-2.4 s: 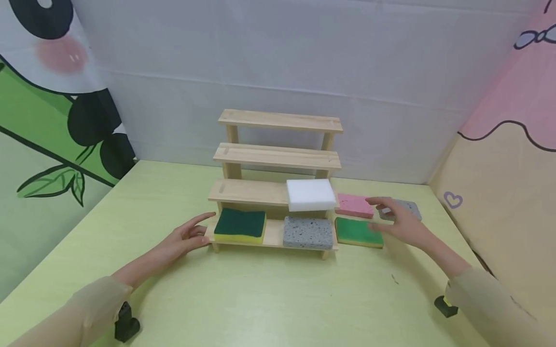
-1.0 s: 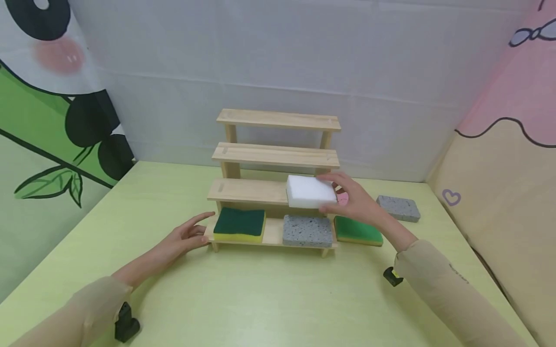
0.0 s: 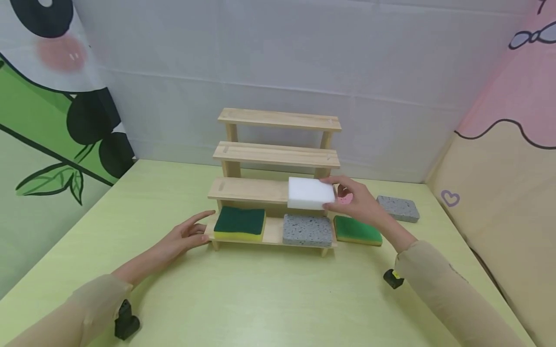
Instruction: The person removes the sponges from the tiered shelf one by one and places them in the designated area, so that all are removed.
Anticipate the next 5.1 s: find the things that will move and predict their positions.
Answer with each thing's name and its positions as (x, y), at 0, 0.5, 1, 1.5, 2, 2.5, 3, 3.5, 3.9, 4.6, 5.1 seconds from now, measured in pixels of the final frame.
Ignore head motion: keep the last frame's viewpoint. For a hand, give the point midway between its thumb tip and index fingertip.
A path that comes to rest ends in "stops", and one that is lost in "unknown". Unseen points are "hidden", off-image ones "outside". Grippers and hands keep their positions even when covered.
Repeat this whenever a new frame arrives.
white sponge: (311, 193) (314, 194) (344, 188) (373, 192) (396, 199) (404, 206) (411, 220) (408, 231) stops
right hand: (314, 195) (320, 195) (349, 192) (378, 195) (399, 201) (408, 209) (414, 221) (411, 232) stops

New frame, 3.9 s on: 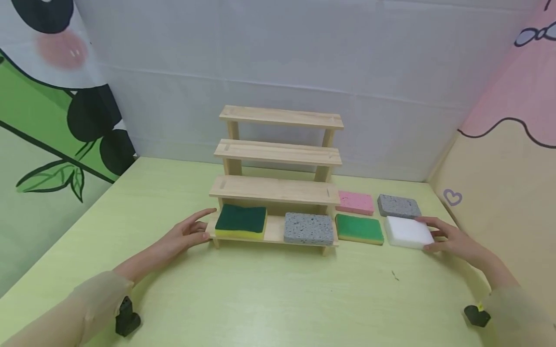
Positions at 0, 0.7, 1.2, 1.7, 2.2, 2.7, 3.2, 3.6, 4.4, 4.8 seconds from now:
right hand: (411, 232) (413, 231) (413, 231) (413, 231) (414, 231) (414, 231) (419, 226) (405, 207) (350, 197) (321, 201)

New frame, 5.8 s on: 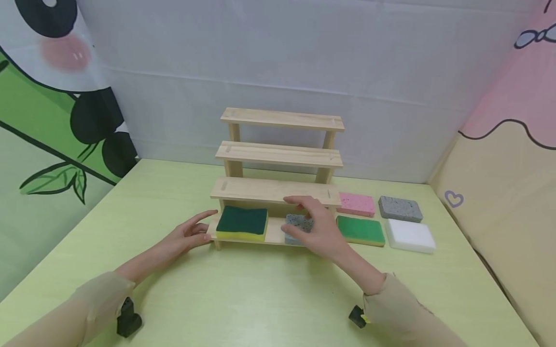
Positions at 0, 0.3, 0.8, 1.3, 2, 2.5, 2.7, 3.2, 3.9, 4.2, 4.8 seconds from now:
dark green and yellow sponge: (242, 223) (242, 223) (242, 223) (242, 223) (241, 222) (245, 218) (249, 217) (268, 216) (301, 220) (324, 223) (356, 228)
right hand: (276, 213) (267, 215) (253, 220) (249, 222) (248, 222) (252, 217) (257, 215) (277, 218) (311, 223) (334, 226) (364, 231)

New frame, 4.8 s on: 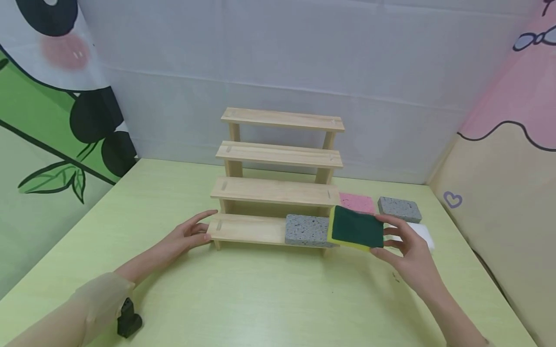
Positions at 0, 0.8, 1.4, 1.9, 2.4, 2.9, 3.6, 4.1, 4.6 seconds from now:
dark green and yellow sponge: (356, 228) (374, 236) (371, 249) (367, 260) (366, 268) stops
right hand: (364, 232) (381, 237) (376, 249) (372, 259) (371, 268) (372, 270) (370, 264) (345, 241) (322, 230)

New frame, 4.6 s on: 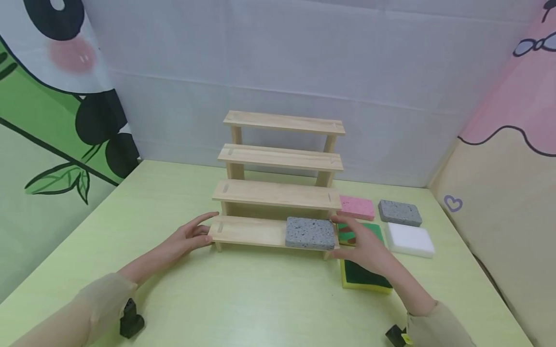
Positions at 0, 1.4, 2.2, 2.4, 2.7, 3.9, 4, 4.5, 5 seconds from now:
gray speckled sponge: (310, 233) (311, 235) (330, 240) (340, 242) (367, 245) (428, 271) (427, 273) (425, 278) (424, 278)
right hand: (322, 233) (319, 236) (339, 242) (349, 243) (376, 246) (439, 271) (437, 272) (432, 278) (432, 278)

